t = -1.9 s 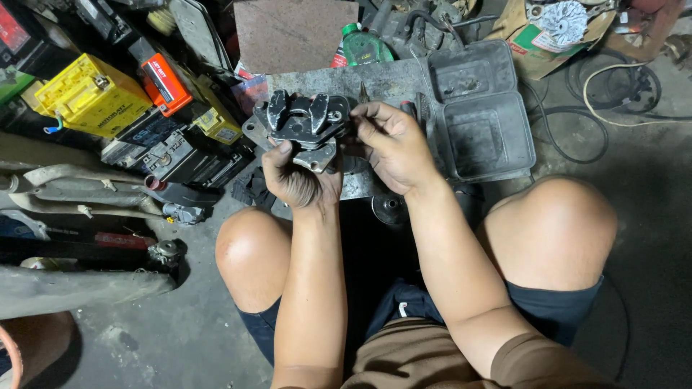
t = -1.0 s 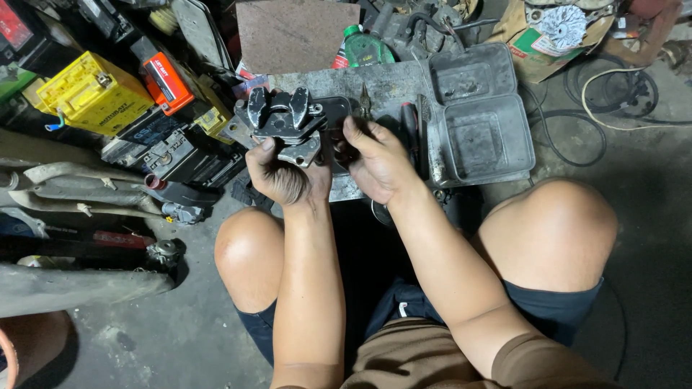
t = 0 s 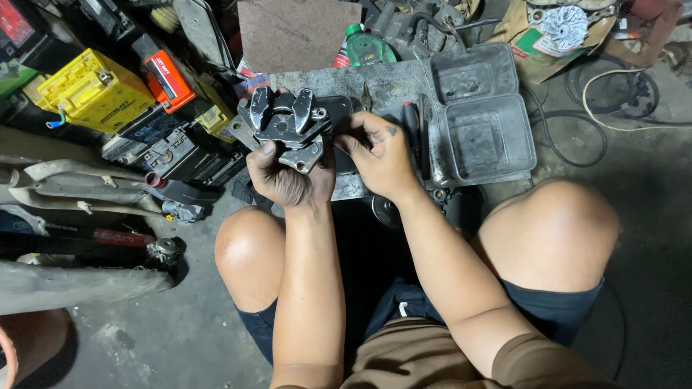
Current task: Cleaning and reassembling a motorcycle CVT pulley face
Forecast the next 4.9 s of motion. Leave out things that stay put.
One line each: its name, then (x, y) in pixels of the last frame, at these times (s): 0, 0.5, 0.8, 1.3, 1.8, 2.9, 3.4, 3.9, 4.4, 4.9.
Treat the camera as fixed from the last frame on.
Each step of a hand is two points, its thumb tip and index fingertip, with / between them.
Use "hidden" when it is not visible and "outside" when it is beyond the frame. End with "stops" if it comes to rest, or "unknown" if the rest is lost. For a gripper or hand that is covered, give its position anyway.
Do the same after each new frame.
black and silver brake caliper: (283, 124) (298, 124) (302, 125) (306, 127) (310, 126) (327, 127) (334, 125) (331, 125) (340, 126) (338, 121)
left hand: (274, 146)/(259, 99) (286, 146)/(275, 95) (292, 147)/(280, 96) (289, 147)/(284, 91) (292, 142)/(291, 94) (306, 126)/(327, 99) (322, 123)/(331, 107) (323, 126)/(332, 103) (333, 125)/(347, 101) (335, 126)/(345, 114)
right hand: (334, 135)/(335, 134) (339, 134)/(335, 139) (346, 137)/(348, 123) (346, 139)/(349, 125) (351, 141)/(358, 122) (367, 140)/(386, 123) (377, 134)/(391, 125) (378, 141)/(384, 121) (378, 133)/(383, 125) (385, 120)/(385, 119)

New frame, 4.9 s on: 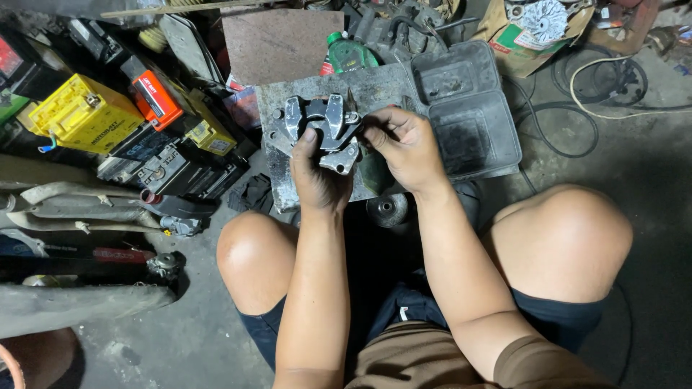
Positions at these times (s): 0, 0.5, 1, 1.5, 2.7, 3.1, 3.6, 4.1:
black and silver brake caliper: (315, 131) (313, 129) (309, 130) (282, 132) (286, 132) (292, 131) (298, 125) (311, 119)
left hand: (311, 136)/(321, 124) (311, 133)/(318, 123) (308, 132)/(312, 121) (275, 137)/(278, 128) (284, 136)/(286, 128) (287, 133)/(291, 127) (296, 125)/(297, 124) (307, 123)/(312, 111)
right hand: (360, 127)/(361, 126) (355, 127)/(362, 125) (351, 130)/(362, 125) (404, 103)/(409, 102) (364, 141)/(378, 127) (370, 144)/(392, 123) (365, 114)/(356, 104) (399, 87)/(394, 74)

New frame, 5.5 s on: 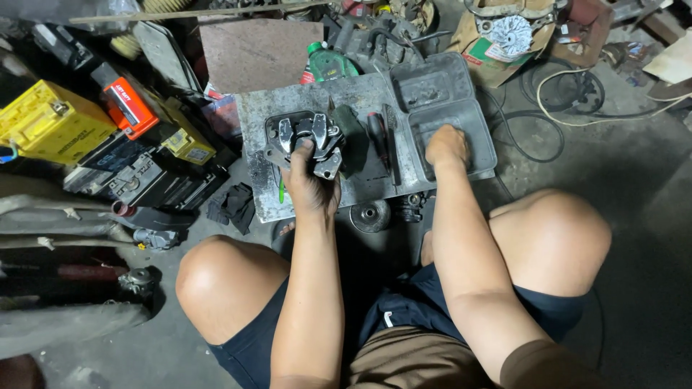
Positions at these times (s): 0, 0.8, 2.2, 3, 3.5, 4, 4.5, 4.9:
black and silver brake caliper: (304, 142) (290, 148) (286, 150) (289, 149) stops
left hand: (310, 141)/(297, 130) (298, 146)/(285, 139) (296, 144)/(267, 135) (304, 146)/(271, 138) stops
right hand: (440, 143)/(444, 140) (389, 109)/(382, 105) (339, 137)/(338, 129) (331, 148)/(331, 138) (332, 150)/(331, 140) (329, 147)/(327, 136) (323, 147)/(322, 133) (323, 146)/(321, 130)

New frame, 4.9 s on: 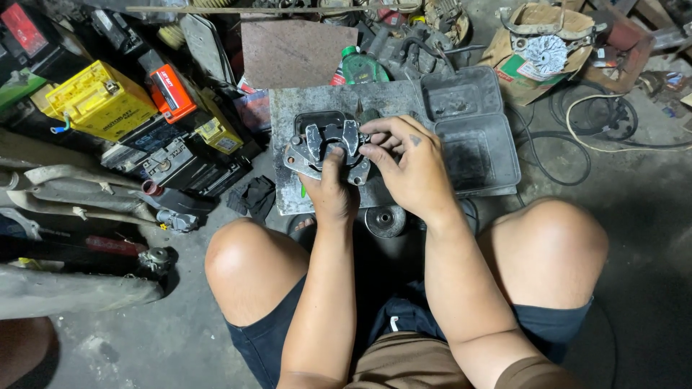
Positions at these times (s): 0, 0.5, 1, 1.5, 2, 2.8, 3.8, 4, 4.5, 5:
left hand: (344, 145)/(310, 133) (348, 148)/(312, 132) (349, 150)/(313, 133) (349, 151)/(316, 133) (344, 152)/(314, 135) (345, 153)/(316, 135) (328, 150)/(309, 134) (328, 155)/(311, 138) (329, 149)/(315, 136) (330, 142)/(315, 136)
right hand: (362, 145)/(362, 129) (367, 140)/(365, 130) (372, 146)/(372, 130) (376, 144)/(378, 131) (379, 143)/(381, 136) (381, 148)/(381, 151) (367, 142)/(372, 132) (370, 133)/(369, 134) stops

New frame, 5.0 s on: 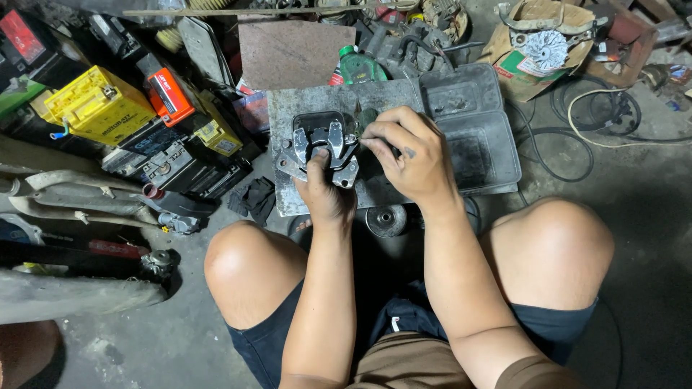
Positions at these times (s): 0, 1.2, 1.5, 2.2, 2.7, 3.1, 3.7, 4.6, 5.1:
black and silver brake caliper: (317, 150) (326, 149) (333, 149) (329, 155) (325, 158) (324, 161) (323, 162) (322, 159) (319, 157)
left hand: (325, 144)/(311, 139) (331, 139)/(313, 137) (340, 141)/(322, 134) (295, 151)/(313, 137) (290, 152)/(307, 136) (288, 156)/(306, 140) (287, 157)/(303, 136) (297, 156)/(314, 139) (295, 149)/(316, 140)
right hand: (364, 134)/(364, 137) (393, 136)/(389, 125) (396, 140)/(391, 129) (441, 119)/(436, 112) (401, 152)/(409, 147) (393, 170)/(390, 150) (377, 154)/(366, 140) (371, 133)/(363, 139) (364, 164)/(358, 147)

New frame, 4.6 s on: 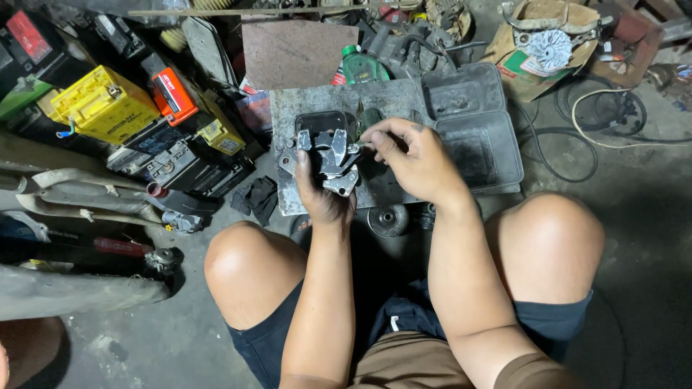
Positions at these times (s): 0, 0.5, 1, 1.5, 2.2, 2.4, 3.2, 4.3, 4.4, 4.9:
black and silver brake caliper: (323, 158) (321, 156) (322, 158) (328, 157) (323, 157) (325, 156) (332, 145) (339, 153) stops
left hand: (298, 155)/(315, 138) (297, 148)/(317, 139) (297, 151)/(316, 138) (307, 152)/(317, 140) (297, 155)/(312, 136) (298, 154)/(313, 136) (347, 153)/(310, 134) (356, 154)/(310, 135) (360, 155)/(311, 134) (361, 156)/(314, 135)
right hand: (372, 132)/(364, 138) (365, 163)/(359, 146) (367, 164)/(364, 154) (369, 148)/(365, 132) (373, 165)/(366, 147) (370, 167)/(368, 152) (374, 149)/(370, 131) (378, 147)/(377, 132) (376, 147)/(377, 134) (384, 140)/(385, 138)

